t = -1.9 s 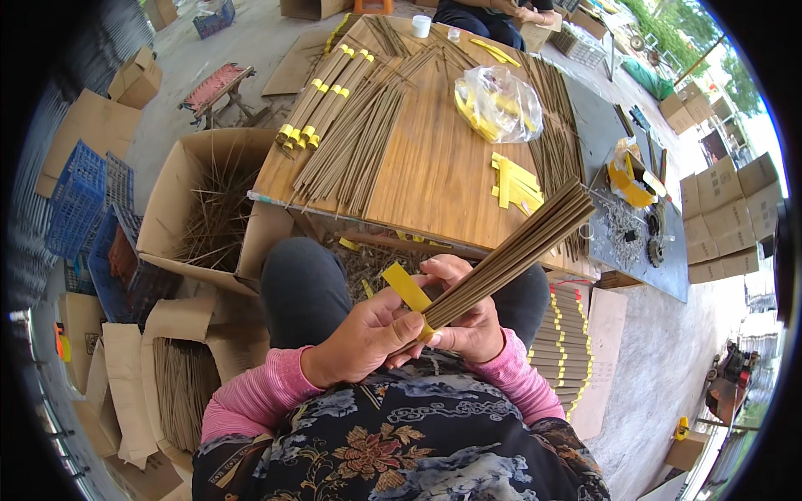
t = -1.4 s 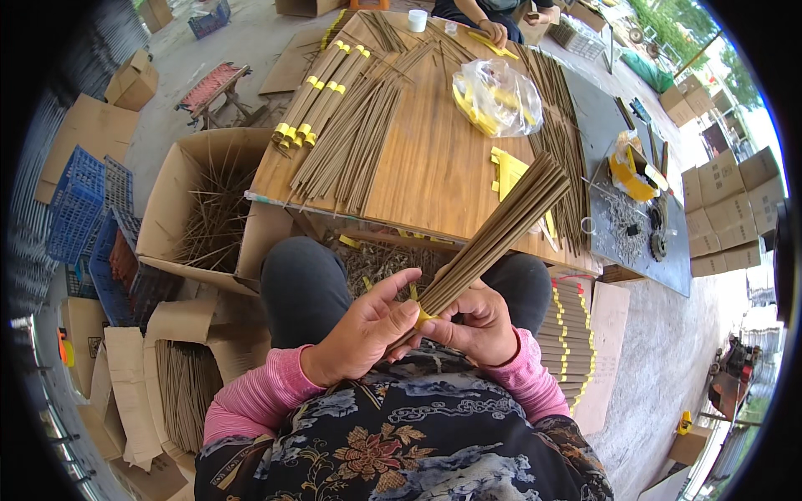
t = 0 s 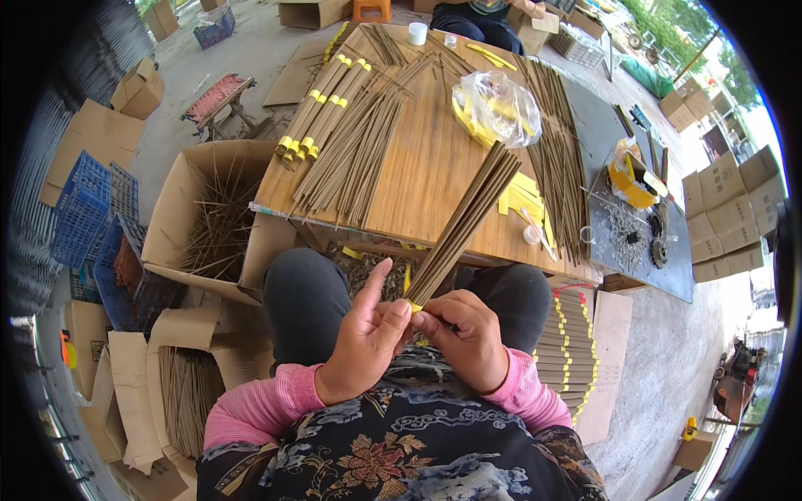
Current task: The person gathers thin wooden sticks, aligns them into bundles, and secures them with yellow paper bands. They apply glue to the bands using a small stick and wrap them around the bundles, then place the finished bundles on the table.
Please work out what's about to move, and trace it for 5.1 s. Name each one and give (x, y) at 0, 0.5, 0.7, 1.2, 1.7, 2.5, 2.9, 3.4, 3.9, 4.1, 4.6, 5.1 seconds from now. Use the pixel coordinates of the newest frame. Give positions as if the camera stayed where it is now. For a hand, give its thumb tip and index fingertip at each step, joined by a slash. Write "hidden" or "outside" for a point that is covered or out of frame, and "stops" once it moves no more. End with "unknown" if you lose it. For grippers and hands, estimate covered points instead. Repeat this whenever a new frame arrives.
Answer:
bundle of thin brown sticks: (442, 259) (464, 280) (475, 288) (481, 295) (470, 286) (475, 279) (475, 283) (456, 269) (453, 266) stops
yellow paper band: (414, 304) (407, 304) (405, 316) (410, 324) (403, 316) (419, 317) (429, 326) (427, 312) (419, 299) (418, 297) (417, 303) (413, 307)
left hand: (406, 308)/(388, 264) (416, 322)/(386, 262) (422, 325)/(397, 270) (426, 326)/(453, 333) (423, 321)/(431, 322) (418, 319)/(426, 294) (418, 318)/(431, 284) (401, 302)/(418, 267) (411, 306)/(421, 268) (418, 307)/(428, 270) (422, 316)/(432, 285) (415, 310)/(428, 305)
right hand: (419, 321)/(428, 311) (431, 338)/(419, 332) (436, 346)/(423, 335) (440, 357)/(419, 329) (430, 314)/(435, 303) (434, 299)/(439, 295) (439, 296)/(441, 298) (429, 296)/(430, 282) (428, 304)/(426, 280) (428, 307)/(428, 283) (428, 317)/(427, 271) (423, 324)/(423, 282)

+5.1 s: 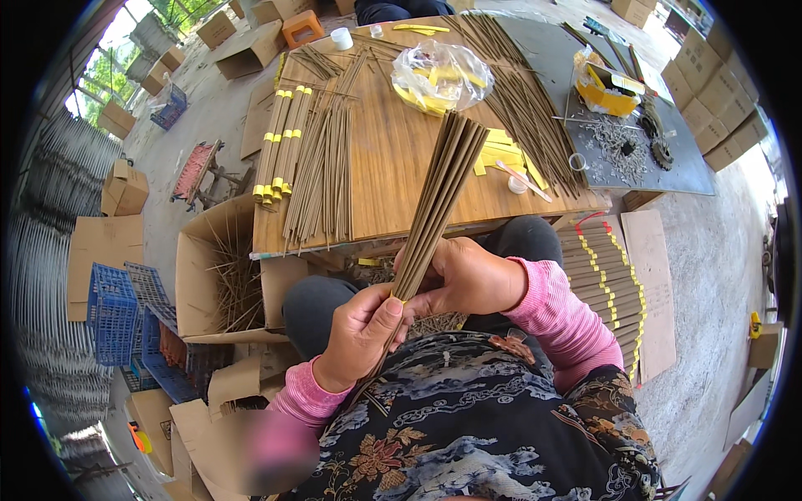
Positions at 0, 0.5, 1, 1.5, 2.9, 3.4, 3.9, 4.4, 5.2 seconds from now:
bundle of thin brown sticks: (417, 250) (409, 239) (415, 238) (426, 225) (345, 198) (376, 186) (374, 187) (370, 188) (351, 203)
yellow paper band: (396, 302) (386, 295) (400, 300) (409, 291) (361, 246) (390, 230) (387, 228) (381, 229) (366, 242)
flat wooden glue stick: (525, 182) (525, 182) (525, 182) (525, 182) (524, 175) (526, 170) (541, 182) (539, 177) (437, 227)
left hand: (395, 304)/(414, 294) (381, 299)/(406, 300) (394, 296)/(408, 294) (401, 288)/(416, 284) (343, 241)/(375, 242) (374, 223)/(400, 228) (369, 220)/(398, 226) (363, 221)/(394, 226) (342, 237)/(380, 228)
right hand: (409, 315)/(399, 274) (404, 305)/(397, 244) (388, 194)/(399, 212) (400, 189)/(416, 209) (532, 175)/(539, 167) (539, 190)/(536, 192) (549, 192)/(551, 191) (553, 185)/(554, 190) (481, 236)/(465, 245)

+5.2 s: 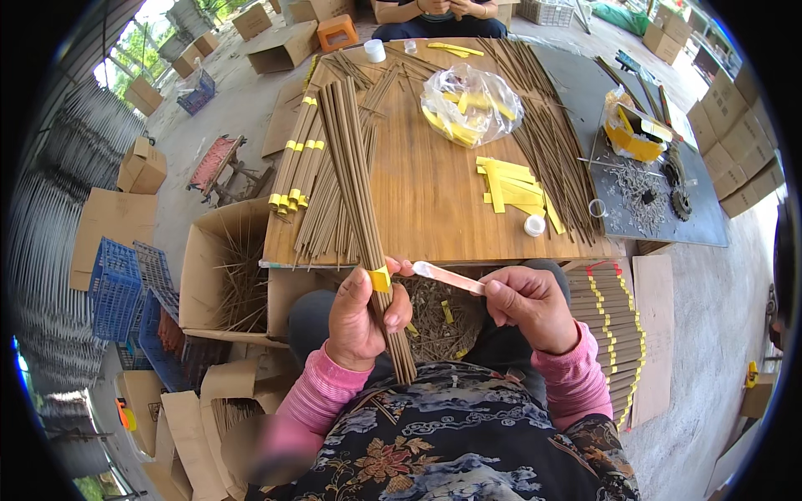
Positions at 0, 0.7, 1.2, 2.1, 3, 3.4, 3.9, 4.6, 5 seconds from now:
bundle of thin brown sticks: (367, 238) (343, 255) (343, 253) (341, 255) (343, 254) (344, 252) (345, 253) (362, 243) (390, 234)
yellow paper band: (378, 279) (353, 294) (351, 294) (354, 294) (356, 289) (355, 288) (354, 288) (371, 277) (396, 271)
flat wooden glue stick: (451, 278) (390, 310) (384, 317) (395, 297) (397, 294) (393, 295) (395, 298) (545, 216) (532, 218)
left hand: (355, 271)/(393, 267) (331, 288)/(372, 280) (330, 287)/(369, 279) (325, 282)/(374, 277) (324, 278)/(376, 273) (327, 278)/(374, 272) (329, 279)/(374, 273) (345, 266)/(384, 273) (380, 263)/(406, 265)
right hand: (493, 287)/(476, 292) (429, 332)/(422, 304) (427, 335)/(417, 310) (435, 319)/(428, 292) (440, 316)/(434, 291) (440, 319)/(429, 299) (444, 316)/(433, 299) (556, 231)/(559, 226) (541, 229)/(545, 224)

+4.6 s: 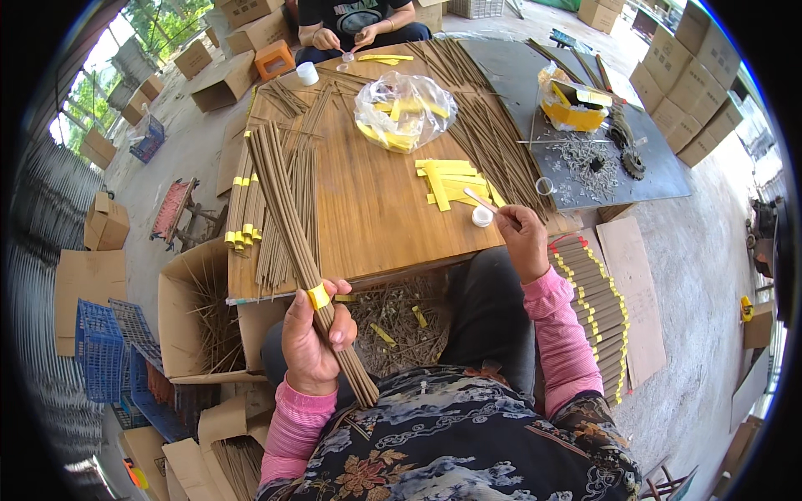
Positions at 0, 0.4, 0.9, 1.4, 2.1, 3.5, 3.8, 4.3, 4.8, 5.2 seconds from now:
bundle of thin brown sticks: (305, 266) (330, 252) (350, 265) (344, 280) (340, 277) (260, 267) (260, 282) (279, 291) (278, 304) (284, 318)
yellow paper band: (318, 297) (342, 287) (361, 320) (356, 344) (351, 339) (298, 309) (305, 313) hidden hidden hidden
left hand: (293, 291)/(330, 291) (324, 281)/(351, 279) (345, 322)/(367, 302) (330, 345)/(372, 322) (326, 329)/(369, 309) (296, 317)/(312, 300) (282, 290)/(278, 279) (271, 283)/(265, 268) (222, 249)/(235, 235) (216, 264)/(230, 233)
right hand: (502, 216)/(504, 212) (489, 218)/(492, 212) (355, 349)/(337, 306) (368, 361)/(339, 332) (355, 349)/(332, 327) (344, 368)/(344, 350) (350, 355)/(349, 331) (318, 343)/(318, 320) (322, 344)/(331, 337) (328, 359)/(331, 351)

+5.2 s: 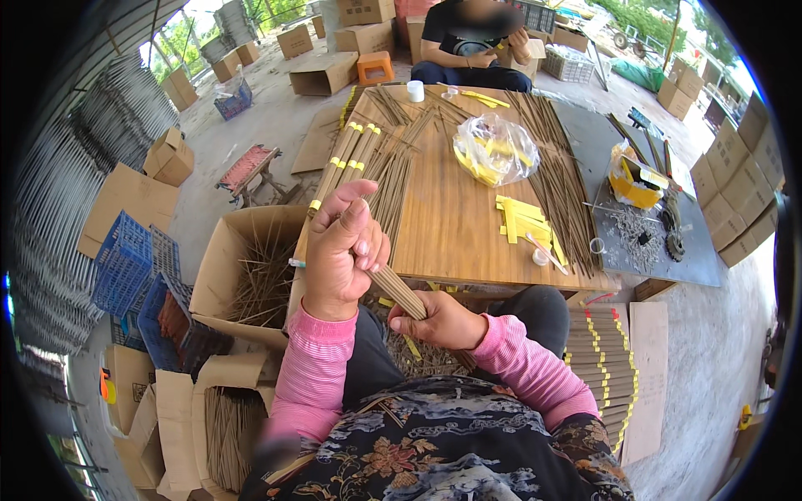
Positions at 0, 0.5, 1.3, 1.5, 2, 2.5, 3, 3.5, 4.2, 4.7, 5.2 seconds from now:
bundle of thin brown sticks: (380, 273) (387, 269) (396, 263) (397, 268) (411, 261) (450, 317) (425, 355) (432, 346) (403, 307) (391, 310) (389, 349)
yellow paper band: hidden hidden hidden hidden hidden hidden (393, 395) (383, 374) (372, 350) (360, 357) hidden
yellow paper band: (510, 222) (510, 222) (510, 222) (510, 222) (510, 222) (510, 222) (510, 222) (510, 222) (511, 230) (484, 233) (429, 318)
left hand: (355, 201)/(374, 184) (380, 205)/(389, 188) (432, 257)/(410, 223) (422, 249)/(420, 238) (445, 251)/(432, 218) (473, 323)/(470, 299) (457, 310)/(463, 333) (449, 317)/(454, 339) (417, 278)/(425, 300) (406, 279)/(417, 298) (412, 311)/(420, 321)
right hand: (393, 328)/(394, 324) (398, 327)/(394, 275) (401, 293)/(406, 285) (401, 309)/(395, 283) (433, 300)/(437, 247) (466, 293)/(476, 292) (466, 301)/(458, 298) (462, 325)/(452, 304) (505, 215)/(520, 210) (470, 213)/(461, 209) (430, 311)/(437, 323)

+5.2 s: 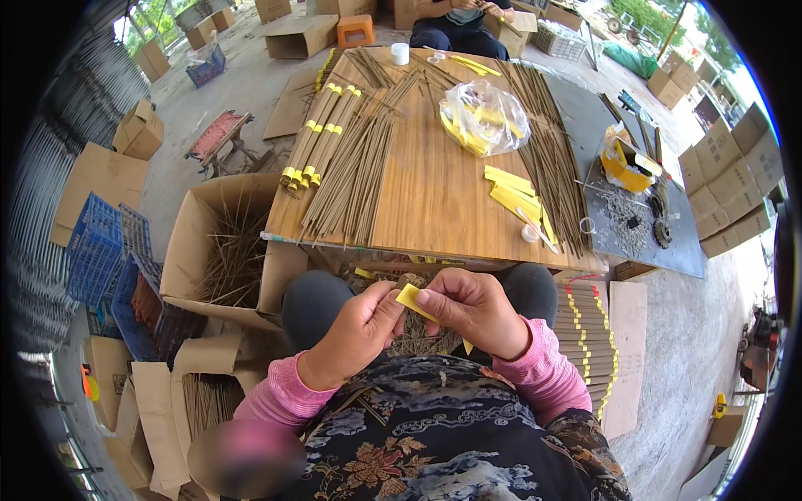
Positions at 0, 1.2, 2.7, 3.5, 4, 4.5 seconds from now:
bundle of thin brown sticks: (376, 338) (393, 347) (431, 343) (434, 332) (432, 323) (441, 327)
yellow paper band: (420, 303) (416, 309) (436, 308) (439, 317) (436, 309) (420, 297)
left hand: (400, 295)/(408, 305) (403, 300)/(422, 326) (439, 334)/(424, 281) (431, 320)/(420, 279) (431, 321)/(406, 274) (438, 326)/(410, 272)
right hand: (422, 298)/(429, 309) (423, 315)/(438, 317) (453, 346)/(438, 319) (444, 335)/(460, 333) (448, 319)/(471, 311) (446, 328)/(442, 322)

